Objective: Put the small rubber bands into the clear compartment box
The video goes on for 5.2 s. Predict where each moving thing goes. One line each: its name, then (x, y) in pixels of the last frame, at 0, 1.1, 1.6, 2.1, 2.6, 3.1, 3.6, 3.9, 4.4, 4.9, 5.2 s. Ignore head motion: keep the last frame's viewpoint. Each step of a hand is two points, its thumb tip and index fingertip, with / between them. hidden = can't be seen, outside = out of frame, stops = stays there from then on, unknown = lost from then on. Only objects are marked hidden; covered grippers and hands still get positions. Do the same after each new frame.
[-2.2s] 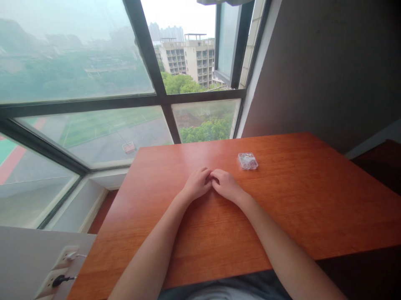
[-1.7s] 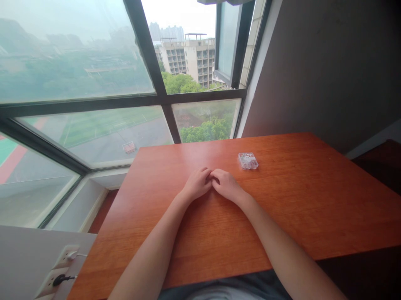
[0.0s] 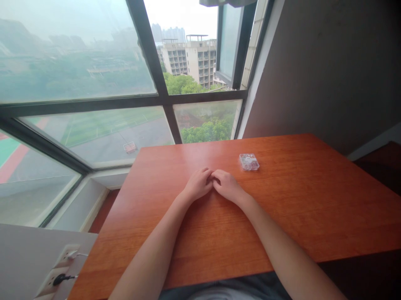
clear plastic box base: (249, 163) (249, 163) (249, 163) (249, 163) (249, 163) (249, 163) (249, 163) (247, 161) (215, 171) stops
clear plastic box lid: (249, 160) (249, 160) (249, 160) (249, 160) (249, 160) (249, 160) (249, 160) (246, 159) (215, 168) (215, 172) (216, 172)
left hand: (211, 181)/(214, 181) (211, 181)/(214, 180) (211, 181)/(214, 180) (211, 181)/(214, 180) (211, 182)/(214, 180) (211, 181)/(214, 181) (210, 182)/(216, 179) (210, 181)/(216, 179) (214, 183)/(214, 166) stops
right hand: (215, 180)/(210, 182) (215, 180)/(210, 182) (215, 181)/(210, 182) (215, 180)/(210, 182) (215, 180)/(210, 182) (215, 180)/(210, 182) (230, 167)/(227, 166) (240, 162)/(243, 155) (215, 178)/(215, 171) stops

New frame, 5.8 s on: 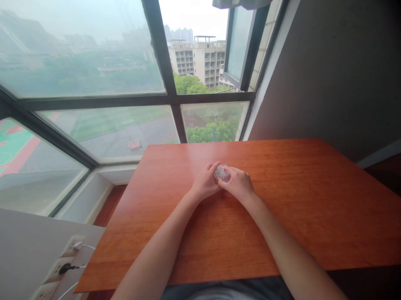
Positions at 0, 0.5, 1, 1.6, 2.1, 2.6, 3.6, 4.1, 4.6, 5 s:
clear plastic box base: (222, 174) (216, 172) (179, 170) (186, 172) (177, 164) (181, 168) (193, 162) (195, 161) stops
clear plastic box lid: (222, 172) (222, 169) (220, 168) (219, 170) (218, 170) (218, 170) (216, 169) (224, 169) (209, 171) (207, 169)
bunch of small colored rubber bands: hidden (215, 173) (178, 169) (187, 177) (184, 176) stops
left hand: (221, 183)/(222, 163) (220, 184)/(216, 159) (181, 178)/(183, 159) (187, 179)/(192, 165) (178, 171)/(181, 154) (185, 174)/(185, 158) (199, 168)/(191, 151) (190, 165)/(188, 156) (196, 169)/(197, 169) (195, 169)/(196, 167)
right hand: (221, 178)/(223, 170) (224, 171)/(225, 167) (221, 174)/(221, 168) (220, 176)/(220, 170) (220, 176)/(220, 170) (218, 178)/(219, 170) (220, 171)/(219, 173) (229, 162)/(225, 168) (220, 178)/(215, 177) (217, 183)/(209, 183)

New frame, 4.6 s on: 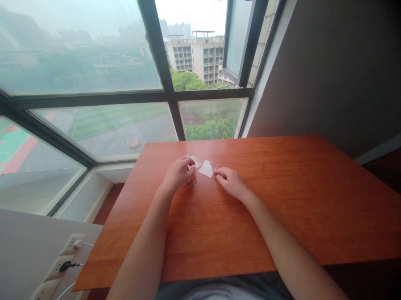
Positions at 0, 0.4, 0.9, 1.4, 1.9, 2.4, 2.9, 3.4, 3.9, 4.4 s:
left hand: (194, 167)/(195, 167) (193, 167)/(194, 165) (220, 180)/(220, 183) (223, 181)/(223, 184) stops
right hand: (218, 176)/(213, 175) (215, 181)/(208, 181) (225, 168)/(224, 174) (224, 172)/(223, 175) stops

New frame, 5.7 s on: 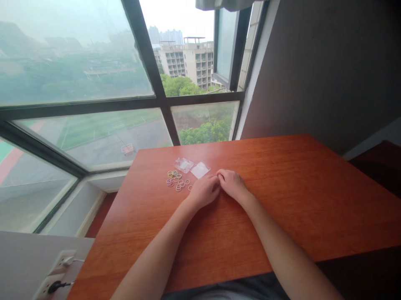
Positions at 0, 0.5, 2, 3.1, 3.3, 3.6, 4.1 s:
clear plastic box base: (184, 165) (184, 165) (184, 165) (195, 172) (197, 174) (203, 178) (203, 179)
clear plastic box lid: (200, 170) (200, 170) (214, 175) (217, 174) (216, 175) stops
left hand: (217, 188)/(219, 187) (183, 168)/(181, 167) (173, 174)/(168, 170) (188, 171)/(188, 164) (189, 174)/(193, 165) (197, 177)/(200, 169) (188, 185)/(184, 187)
right hand: (220, 176)/(217, 177) (219, 177)/(217, 178) (223, 175)/(222, 175) stops

